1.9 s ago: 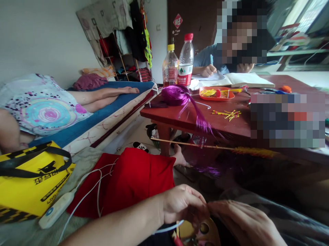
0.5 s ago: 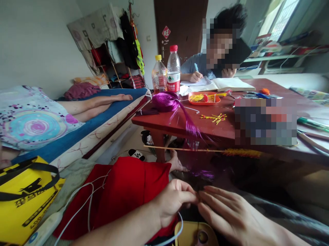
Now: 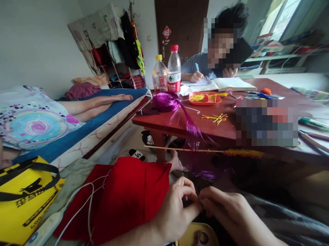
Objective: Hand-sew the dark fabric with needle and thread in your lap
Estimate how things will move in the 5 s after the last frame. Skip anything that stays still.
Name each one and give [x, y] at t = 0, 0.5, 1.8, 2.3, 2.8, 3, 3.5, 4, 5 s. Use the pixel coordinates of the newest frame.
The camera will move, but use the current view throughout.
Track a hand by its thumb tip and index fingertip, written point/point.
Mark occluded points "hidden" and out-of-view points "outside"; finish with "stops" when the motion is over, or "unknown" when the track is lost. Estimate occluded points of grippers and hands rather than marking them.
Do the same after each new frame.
left hand: [203, 206]/[201, 212] [201, 206]/[200, 215] [198, 211]/[202, 222] [203, 214]/[210, 225] [211, 215]/[203, 216] [200, 212]/[205, 225] [205, 211]/[199, 210] [206, 217]/[208, 231] [206, 223]/[202, 219]
right hand: [203, 197]/[204, 211] [203, 196]/[206, 208] [203, 198]/[209, 215] [199, 193]/[201, 203] [216, 225]/[208, 226] [198, 196]/[203, 209] [229, 229]/[204, 225] [201, 195]/[200, 203] unknown

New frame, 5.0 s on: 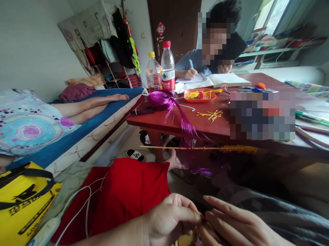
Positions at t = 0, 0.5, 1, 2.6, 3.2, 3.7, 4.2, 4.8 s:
left hand: [202, 223]/[198, 219] [200, 225]/[207, 238] [205, 226]/[202, 231] [193, 219]/[197, 224] [192, 223]/[194, 231] [193, 222]/[196, 219] [196, 214]/[194, 217] [196, 226]/[194, 216]

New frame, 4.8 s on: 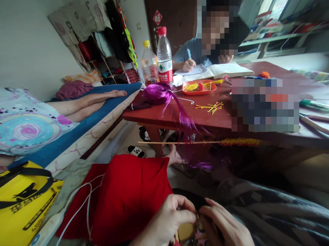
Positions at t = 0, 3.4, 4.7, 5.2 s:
thin needle with thread: [198, 216] hidden hidden [207, 212]
right hand: [206, 216]/[199, 216] [209, 169]/[200, 169] unknown

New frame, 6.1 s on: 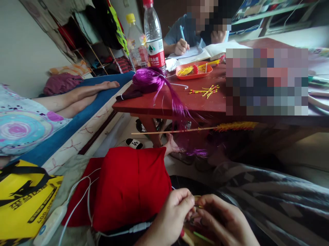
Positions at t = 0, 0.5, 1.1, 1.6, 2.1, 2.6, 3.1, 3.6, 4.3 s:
thin needle with thread: [197, 205] hidden hidden [195, 200] [196, 200] [192, 198] [193, 201] [194, 201] [195, 209]
left hand: [197, 196]/[192, 208] [196, 193]/[192, 206] [197, 197]/[195, 208] [193, 199]/[192, 216] [198, 197]/[191, 213] [197, 200]/[193, 214] [198, 201]/[193, 212] [197, 202]/[192, 215] [195, 206]/[195, 216]
right hand: [198, 210]/[196, 213] [203, 211]/[196, 208] [203, 217]/[193, 215] [196, 212]/[198, 216] [195, 211]/[196, 218] [197, 207]/[198, 215] [197, 207]/[198, 214] [198, 208]/[199, 216] [196, 212]/[197, 218]

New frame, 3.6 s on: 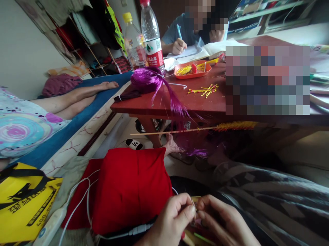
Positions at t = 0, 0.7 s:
thin needle with thread: [194, 204] [195, 212]

